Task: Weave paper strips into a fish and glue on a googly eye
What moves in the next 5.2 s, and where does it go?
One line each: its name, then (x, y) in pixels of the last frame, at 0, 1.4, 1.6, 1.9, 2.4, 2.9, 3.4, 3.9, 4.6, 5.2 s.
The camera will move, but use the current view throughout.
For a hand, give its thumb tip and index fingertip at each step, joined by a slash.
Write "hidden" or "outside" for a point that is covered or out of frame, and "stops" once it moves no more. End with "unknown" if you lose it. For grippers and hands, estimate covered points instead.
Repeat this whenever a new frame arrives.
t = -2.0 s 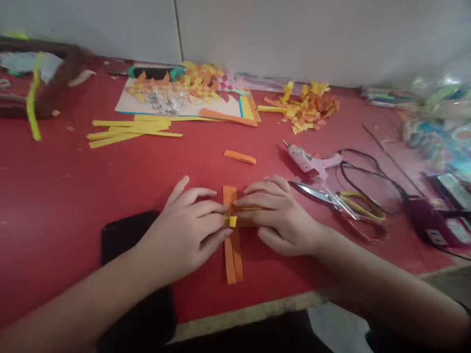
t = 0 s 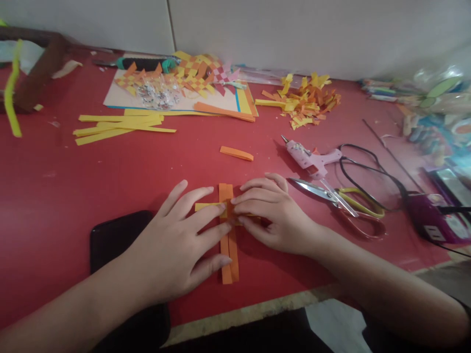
pink hot glue gun: (311, 159) (306, 161) (315, 178) (303, 185) (279, 199) (274, 191) (251, 183) (312, 144) (314, 153) (314, 153)
left hand: (226, 253)/(233, 223) (233, 272)/(232, 224) (235, 275)/(233, 226) (234, 277)/(233, 223) (236, 283)/(229, 225) (234, 285)/(230, 222) (235, 286)/(230, 221) (233, 288)/(230, 223) (229, 276)/(227, 225) (230, 269)/(228, 224)
right hand: (243, 214)/(236, 215) (322, 160)/(307, 153) (311, 181)/(307, 178) unknown

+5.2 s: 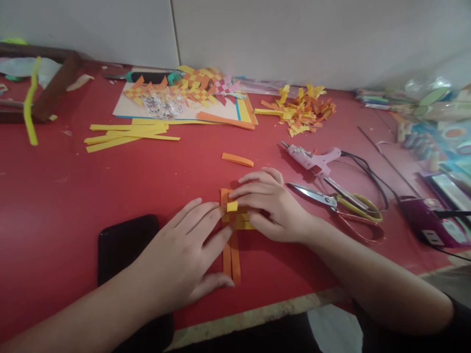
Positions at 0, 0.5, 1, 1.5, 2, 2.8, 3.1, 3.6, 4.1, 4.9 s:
right hand: (251, 209)/(233, 211) (235, 207)/(242, 209) (239, 206)/(244, 208) (260, 206)/(252, 200) (251, 215)/(244, 209) (252, 207)/(240, 205) (251, 206)/(241, 197) (250, 211)/(244, 200) (254, 212)/(246, 196) (249, 216)/(238, 216)

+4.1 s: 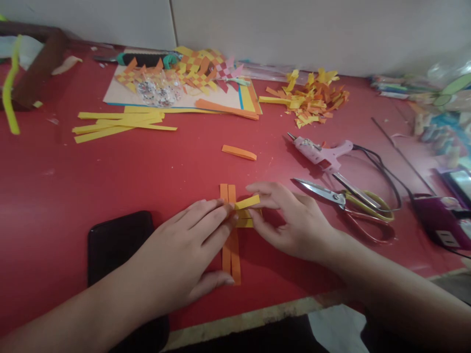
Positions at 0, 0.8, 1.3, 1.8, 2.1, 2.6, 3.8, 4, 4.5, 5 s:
orange and yellow paper weave: (232, 221) (233, 221) (232, 221) (230, 216) (230, 213) (231, 213) (224, 211) (222, 212) (224, 211) (227, 210)
folded orange paper strip: (240, 152) (240, 152) (240, 152) (240, 152) (240, 152) (240, 152) (193, 181) (177, 166) stops
left hand: (235, 275)/(232, 222) (237, 270)/(234, 221) (236, 267)/(229, 222) (243, 261)/(237, 241) (241, 260)/(233, 236) (224, 232)/(229, 216) (181, 192)/(184, 188) (186, 195)/(189, 182) (226, 238)/(226, 229) (235, 255)/(227, 226)
right hand: (256, 209)/(247, 193) (251, 214)/(239, 213) (252, 214)/(234, 211) (250, 212)/(233, 211) (248, 217)/(232, 214) (251, 164)/(247, 154) (245, 205)/(247, 201) (238, 227)/(235, 221) (236, 221)/(231, 219) (237, 214)/(237, 219)

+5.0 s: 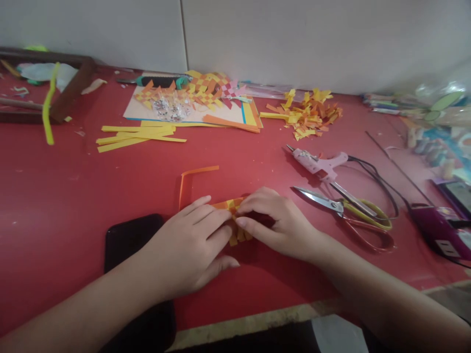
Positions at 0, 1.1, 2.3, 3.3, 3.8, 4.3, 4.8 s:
folded orange paper strip: (187, 174) (187, 174) (187, 174) (187, 174) (197, 173) (225, 218) (225, 223)
left hand: (239, 256)/(231, 230) (232, 247)/(237, 211) (239, 249)/(232, 222) (234, 245)/(230, 216) (188, 184)/(180, 192) (212, 228)/(205, 238) (209, 218)/(203, 222)
right hand: (241, 218)/(241, 223) (252, 226)/(241, 227) (250, 224)/(235, 221) (252, 220)/(239, 223) (252, 219)/(237, 222) (251, 217)/(253, 196) (249, 209)/(243, 194)

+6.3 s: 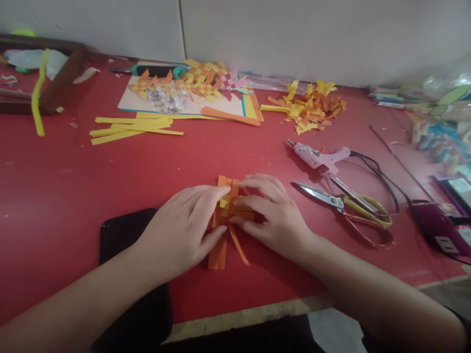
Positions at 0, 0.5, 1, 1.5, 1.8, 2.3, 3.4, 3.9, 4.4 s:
left hand: (221, 222)/(226, 193) (220, 221)/(227, 192) (221, 223)/(225, 220) (220, 225)/(226, 222) (222, 227)/(230, 217) (219, 224)/(227, 218) (223, 225)/(227, 219) (223, 223)/(231, 217) (221, 224)/(232, 218)
right hand: (235, 213)/(235, 208) (237, 218)/(230, 213) (240, 219)/(232, 212) (236, 220)/(233, 210) (236, 219)/(233, 210) (235, 220)/(234, 208) (236, 219)/(233, 208) (255, 202)/(240, 193) (266, 183)/(256, 172)

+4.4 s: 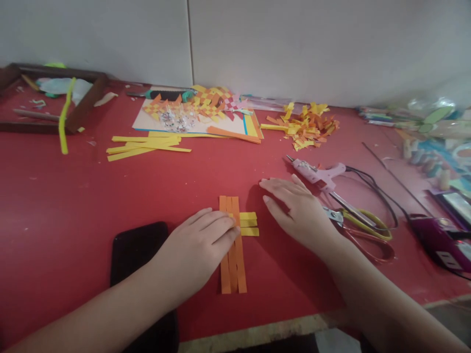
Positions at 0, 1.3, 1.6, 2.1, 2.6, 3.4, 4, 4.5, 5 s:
pink hot glue gun: (317, 174) (317, 174) (317, 174) (317, 174) (317, 174) (317, 174) (317, 174) (320, 174) (322, 185)
left hand: (227, 237)/(237, 231) (222, 235)/(237, 230) (224, 236)/(235, 230) (226, 236)/(238, 229) (222, 242)/(230, 236) (226, 249)/(236, 239) stops
right hand: (268, 197)/(258, 186) (310, 142)/(311, 145) (285, 191)/(276, 188) (245, 223)/(236, 221) (240, 230)/(236, 222) (246, 230)/(236, 223) (251, 229)/(234, 224) (338, 179)/(324, 155) (312, 193)/(304, 187)

